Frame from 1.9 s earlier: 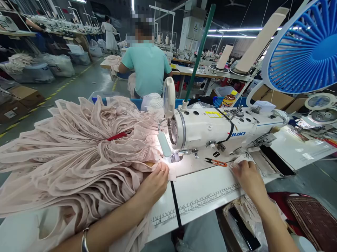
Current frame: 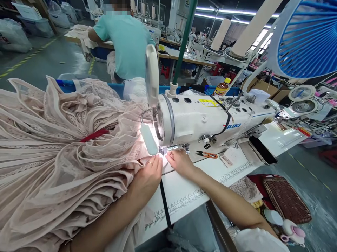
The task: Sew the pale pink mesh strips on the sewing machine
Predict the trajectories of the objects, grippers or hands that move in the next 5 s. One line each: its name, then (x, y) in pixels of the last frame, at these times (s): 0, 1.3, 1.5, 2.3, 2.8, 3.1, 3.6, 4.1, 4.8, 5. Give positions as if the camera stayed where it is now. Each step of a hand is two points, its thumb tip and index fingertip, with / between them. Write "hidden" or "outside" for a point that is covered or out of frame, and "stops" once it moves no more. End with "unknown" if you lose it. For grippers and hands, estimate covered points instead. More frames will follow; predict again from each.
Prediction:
pale pink mesh strip: (148, 161) (147, 162) (147, 162) (146, 163) (145, 162) (144, 162) (144, 161) (155, 166) (157, 166) (159, 166)
left hand: (153, 168)/(161, 158) (161, 169)/(165, 164) (163, 170)/(167, 159) (161, 168)/(167, 158) (161, 167)/(166, 157) (161, 167)/(166, 156) (160, 166)/(166, 156) (148, 160)/(159, 157) unknown
right hand: (167, 155)/(168, 160) (171, 160)/(163, 157) (174, 158)/(163, 153) (174, 159)/(163, 155) (174, 157)/(164, 156) (173, 157)/(164, 156) (172, 156)/(165, 156) (173, 161)/(162, 159) (176, 157)/(165, 157) (176, 157)/(166, 159)

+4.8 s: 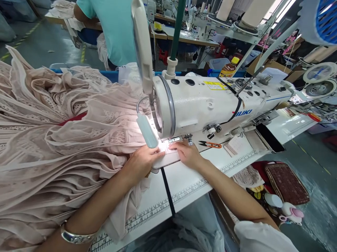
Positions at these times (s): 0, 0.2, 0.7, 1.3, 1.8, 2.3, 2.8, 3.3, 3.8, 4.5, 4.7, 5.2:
right hand: (179, 148)/(167, 149) (178, 148)/(168, 151) (177, 151)/(168, 155) (176, 153)/(166, 156) (176, 152)/(165, 153) (177, 152)/(164, 147) (177, 149)/(167, 145) (178, 148)/(170, 147) (180, 150)/(166, 145) stops

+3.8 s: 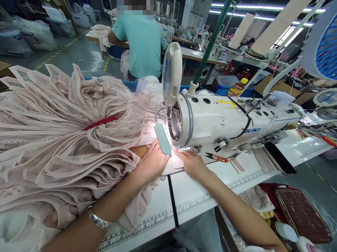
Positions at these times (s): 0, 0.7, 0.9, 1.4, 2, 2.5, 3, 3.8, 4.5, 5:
pale pink mesh strip: (168, 165) (168, 166) (169, 165) (168, 166) (169, 165) (138, 145) hidden hidden hidden hidden
pale pink mesh strip: hidden hidden hidden hidden hidden (144, 177) (160, 165) (151, 159) (150, 160) (155, 157)
small pink fabric patch: hidden hidden hidden hidden (246, 161) (246, 161) (246, 161) (243, 163) (181, 164) (182, 161)
left hand: (168, 154)/(170, 150) (168, 154)/(169, 152) (168, 154)/(170, 151) (168, 154)/(168, 151) (155, 164)/(160, 165) (122, 199)/(132, 190) (158, 190)/(171, 180) (157, 167)/(162, 171) (163, 169)/(168, 165) (168, 170)/(172, 162)
right hand: (186, 159)/(173, 153) (185, 158)/(173, 153) (184, 158)/(173, 152) (185, 158)/(173, 154) (182, 157)/(176, 158) (158, 187)/(161, 187) (175, 186)/(177, 177) (242, 158)/(240, 160) (188, 166)/(186, 170) (191, 164)/(189, 168)

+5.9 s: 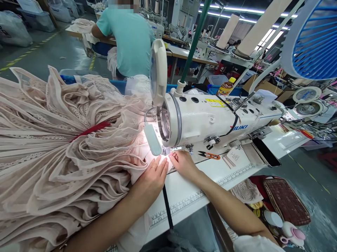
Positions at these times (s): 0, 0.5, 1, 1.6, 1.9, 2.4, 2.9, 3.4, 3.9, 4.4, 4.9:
pale pink mesh strip: (147, 160) (147, 161) (147, 164) (146, 160) (146, 161) (145, 160) (157, 165) (159, 167) stops
left hand: (159, 174)/(168, 162) (160, 170)/(167, 163) (164, 169)/(171, 162) (162, 167)/(169, 159) (161, 167)/(168, 158) (161, 165)/(168, 156) (155, 163)/(161, 162) (150, 164)/(161, 159) (153, 171)/(163, 166) (155, 165)/(162, 167) (158, 166)/(165, 166)
right hand: (170, 155)/(170, 161) (170, 161)/(165, 161) (176, 159)/(165, 155) (176, 157)/(164, 155) (175, 157)/(165, 154) (173, 157)/(165, 156) (177, 159)/(167, 157) (178, 159)/(166, 157) (178, 157)/(168, 159) (177, 162)/(167, 164) (178, 163)/(167, 165)

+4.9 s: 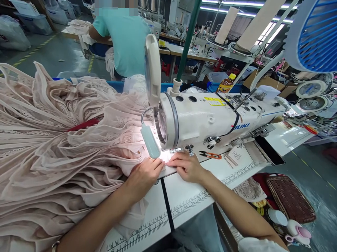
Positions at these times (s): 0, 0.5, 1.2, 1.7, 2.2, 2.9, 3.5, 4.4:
pale pink mesh strip: (161, 170) (159, 171) (160, 169) (161, 169) (163, 167) (161, 168) (159, 168) (139, 146)
small pink fabric patch: (168, 167) (166, 167) (167, 165) (168, 166) (169, 164) (170, 163) (170, 163) (167, 160)
left hand: (158, 167)/(165, 167) (151, 167)/(165, 161) (155, 162)/(162, 158) (158, 163)/(160, 164) (148, 166)/(154, 166) (156, 156)/(156, 157) unknown
right hand: (178, 164)/(167, 167) (176, 164)/(166, 166) (177, 161)/(164, 160) (179, 161)/(163, 155) (178, 159)/(169, 154) stops

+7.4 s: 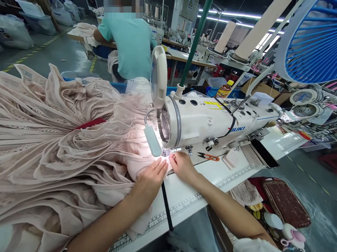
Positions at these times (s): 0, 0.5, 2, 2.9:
left hand: (159, 172)/(169, 165) (162, 171)/(169, 164) (161, 167)/(170, 158) (159, 164)/(164, 160)
right hand: (171, 157)/(170, 161) (171, 160)/(167, 161) (176, 158)/(165, 155) (176, 158)/(167, 158)

